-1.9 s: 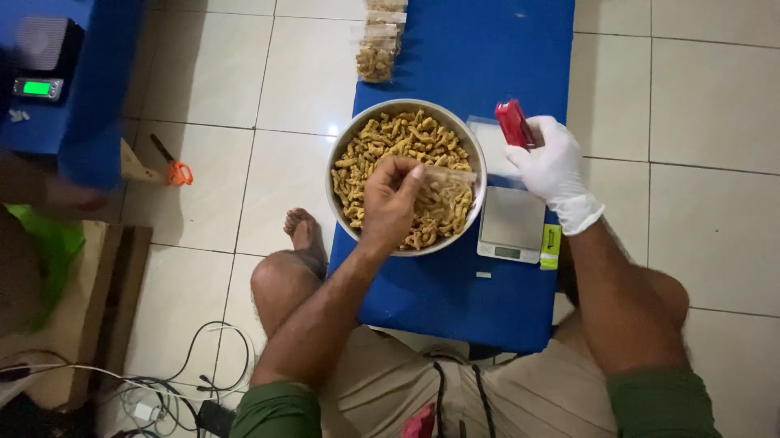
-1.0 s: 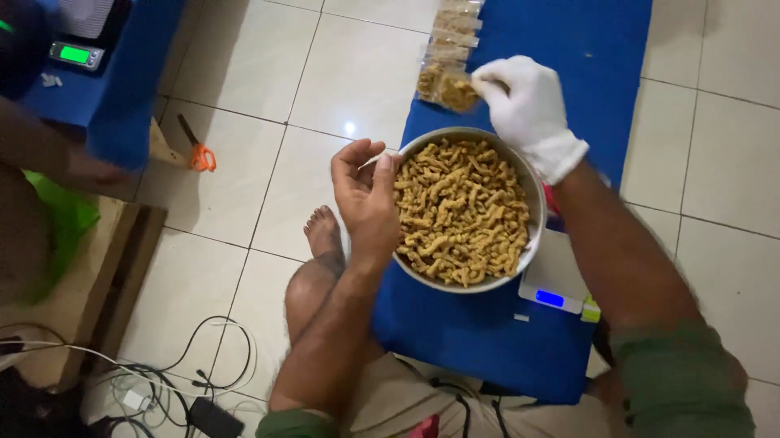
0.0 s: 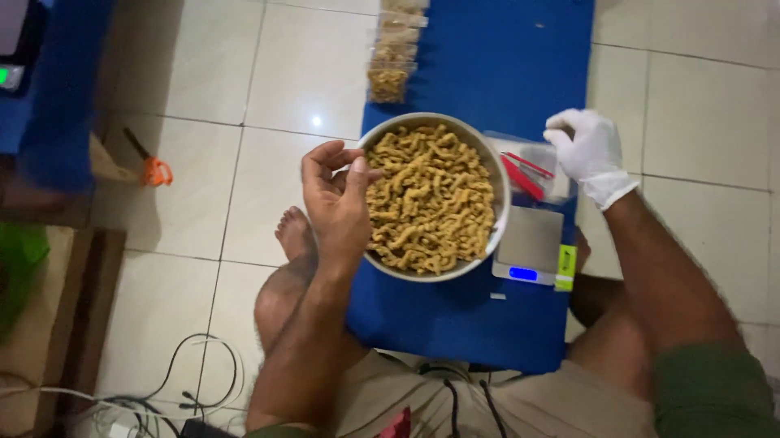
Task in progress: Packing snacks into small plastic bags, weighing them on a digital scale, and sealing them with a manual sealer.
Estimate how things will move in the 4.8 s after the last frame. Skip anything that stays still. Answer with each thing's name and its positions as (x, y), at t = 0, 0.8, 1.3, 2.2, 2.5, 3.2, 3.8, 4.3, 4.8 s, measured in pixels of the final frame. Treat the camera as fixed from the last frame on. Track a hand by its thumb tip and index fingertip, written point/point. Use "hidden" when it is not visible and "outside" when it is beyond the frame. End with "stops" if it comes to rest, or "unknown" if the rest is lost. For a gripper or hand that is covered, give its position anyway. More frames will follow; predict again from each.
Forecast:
open clear plastic bag: hidden (513, 165) (531, 137) (482, 212) (477, 203) (471, 218) (465, 221) (456, 236) (462, 248)
left hand: (355, 161)/(339, 143) (381, 174)/(368, 156) (408, 181)/(403, 170) (471, 203)/(463, 229) (460, 198)/(460, 210) (472, 210)/(483, 209) (452, 215)/(458, 202) (449, 238)/(464, 196) (494, 278)/(479, 200)
right hand: (550, 133)/(548, 129) (528, 148)/(524, 144) (563, 126)/(554, 128) (531, 190)/(534, 185) (532, 185)/(550, 173) (486, 212)/(477, 199) (501, 238)/(468, 216) (465, 263)/(460, 262) (466, 264)/(482, 262)

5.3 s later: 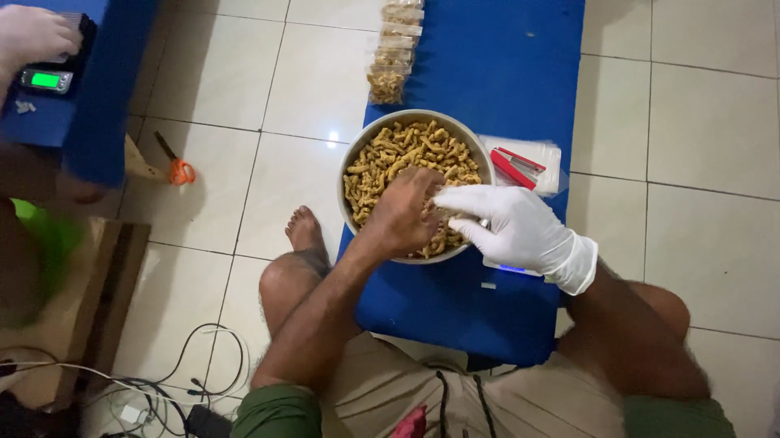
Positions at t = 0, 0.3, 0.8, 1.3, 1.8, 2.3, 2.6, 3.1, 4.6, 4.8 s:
open clear plastic bag: (438, 204) (428, 186) (405, 172) (411, 177) (433, 192) (432, 180) (428, 175) (429, 181) (404, 171) (406, 171)
left hand: (435, 219)/(445, 182) (416, 195)/(423, 163) (416, 187)/(405, 147) (422, 190)/(414, 149) (421, 198)/(434, 162) (425, 157)/(434, 139) (411, 176)/(423, 134) (426, 185)/(417, 139) (427, 179)/(410, 147) (428, 181)/(411, 148)
right hand: (457, 226)/(438, 201) (461, 182)/(449, 162) (440, 232)/(435, 210) (440, 216)/(430, 200) (439, 214)/(430, 187) (460, 176)/(440, 153) (447, 195)/(435, 164) (430, 207)/(424, 161) (441, 242)/(439, 216) (453, 230)/(447, 213)

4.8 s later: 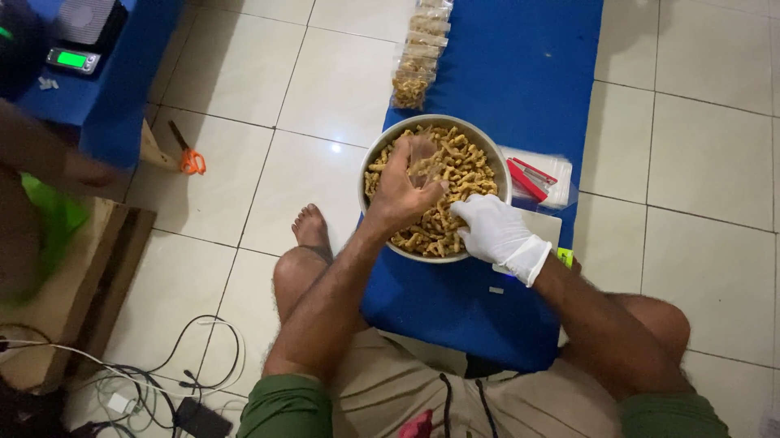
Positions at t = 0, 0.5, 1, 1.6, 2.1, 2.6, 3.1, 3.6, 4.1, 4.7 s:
open clear plastic bag: (425, 168) (431, 169) (443, 178) (447, 178) (447, 180) (417, 153) (407, 146) (412, 148) (448, 181) (445, 178)
pinch of golden snack sticks: hidden (475, 196) (474, 157) (453, 172) hidden hidden hidden hidden hidden hidden
pinch of golden snack sticks: hidden hidden hidden hidden hidden hidden hidden (451, 194) (489, 127) (472, 155)
left hand: (447, 179)/(432, 147) (449, 183)/(439, 148) (450, 194)/(451, 164) (449, 197)/(449, 165) (450, 196)/(451, 167) (435, 175)/(430, 129) (422, 169)/(413, 123) (432, 174)/(422, 137) (461, 202)/(464, 162) (462, 198)/(461, 165)
right hand: (462, 232)/(457, 216) (476, 206)/(469, 195) (465, 160)/(469, 143) (471, 164)/(460, 150) (476, 153)/(458, 136) (417, 249)/(413, 200) (431, 230)/(423, 209) (460, 197)/(448, 188) (493, 120)/(492, 103) (493, 150)/(469, 139)

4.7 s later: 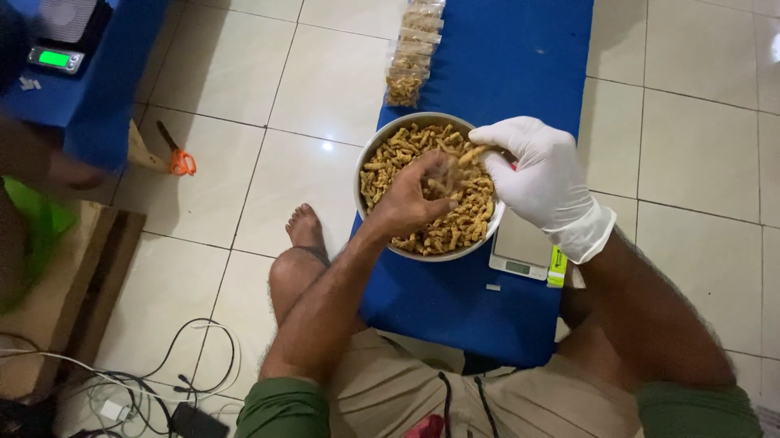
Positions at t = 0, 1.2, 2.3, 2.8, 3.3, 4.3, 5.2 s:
open clear plastic bag: (442, 178) (423, 148) (445, 173) (433, 146) (421, 135) (444, 159) (451, 170)
pinch of golden snack sticks: hidden hidden hidden hidden hidden (508, 126) (482, 129)
left hand: (460, 198)/(458, 165) (441, 169)/(424, 120) (454, 189)/(453, 167) (438, 169)/(433, 139) (422, 149)/(421, 126) (455, 191)/(448, 149) (461, 199)/(459, 161)
right hand: (492, 150)/(469, 138) (443, 213)/(442, 198) (477, 156)/(466, 124) (479, 160)/(472, 157) (440, 214)/(436, 198) (507, 129)/(509, 110) (480, 135)/(473, 122)

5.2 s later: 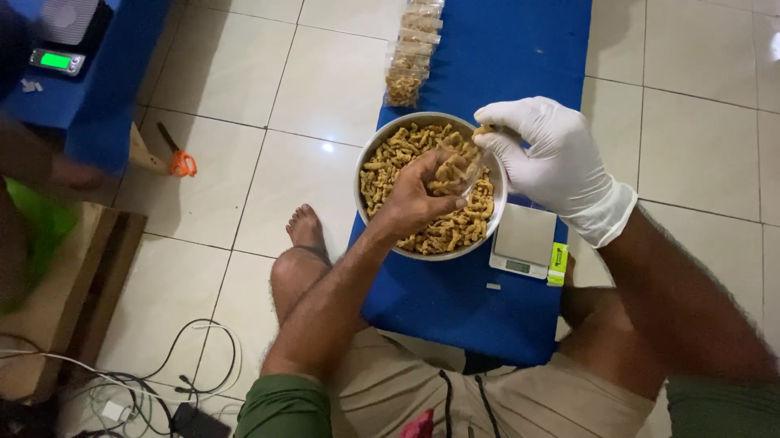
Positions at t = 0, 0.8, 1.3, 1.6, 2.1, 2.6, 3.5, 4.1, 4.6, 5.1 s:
open clear plastic bag: (453, 172) (450, 175) (449, 176) (451, 172) (461, 172) (462, 175) (476, 185) (491, 198) (494, 202) (508, 207)
pinch of golden snack sticks: (484, 130) (459, 158) hidden hidden hidden hidden hidden hidden hidden hidden
left hand: (464, 200)/(461, 162) (465, 202)/(463, 161) (468, 202)/(465, 162) (465, 194)/(465, 159) (459, 195)/(458, 176) (469, 199)/(466, 175) (481, 182)/(483, 173) (484, 191)/(490, 191) (470, 179)/(484, 189) (494, 194)/(502, 189)
right hand: (483, 135)/(476, 123) (460, 140)/(459, 153) (456, 177)/(453, 171) (462, 192)/(463, 177) (486, 171)/(480, 177) (478, 175)/(471, 192) (483, 188)/(486, 172) (493, 193)/(496, 185) (504, 185)/(505, 186) (506, 197)/(510, 192)

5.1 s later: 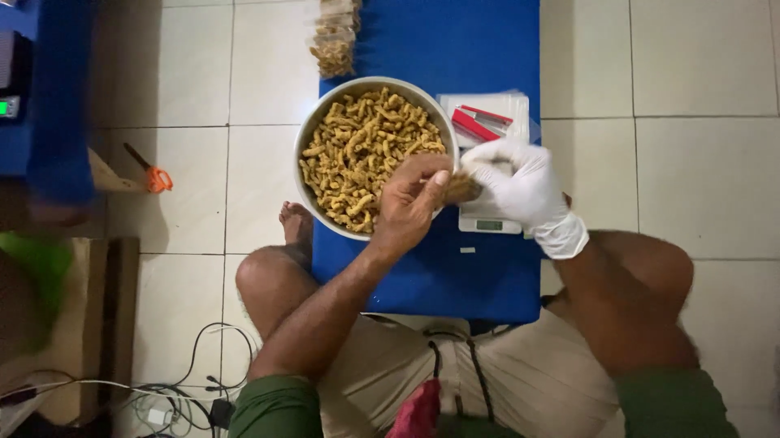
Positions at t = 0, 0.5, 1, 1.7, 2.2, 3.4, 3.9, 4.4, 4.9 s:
open clear plastic bag: (459, 185) (499, 187) (495, 188) (495, 188) (495, 188) (495, 188) (497, 187) (445, 184) (424, 187)
left hand: (447, 170)/(455, 162) (424, 166)/(428, 157) (407, 154)/(409, 144) (369, 144)/(372, 138) (370, 146)/(373, 137) (377, 151)/(373, 140) (379, 149)/(380, 139) (471, 219)/(443, 147) (443, 195)/(446, 172)
right hand: (466, 167)/(468, 160) (506, 169)/(505, 160) (508, 154)/(514, 138) (570, 167)/(567, 158) (544, 165)/(537, 158) (507, 151)/(511, 138) (504, 159)/(507, 160) (470, 172)/(474, 168) (445, 181)/(434, 173)

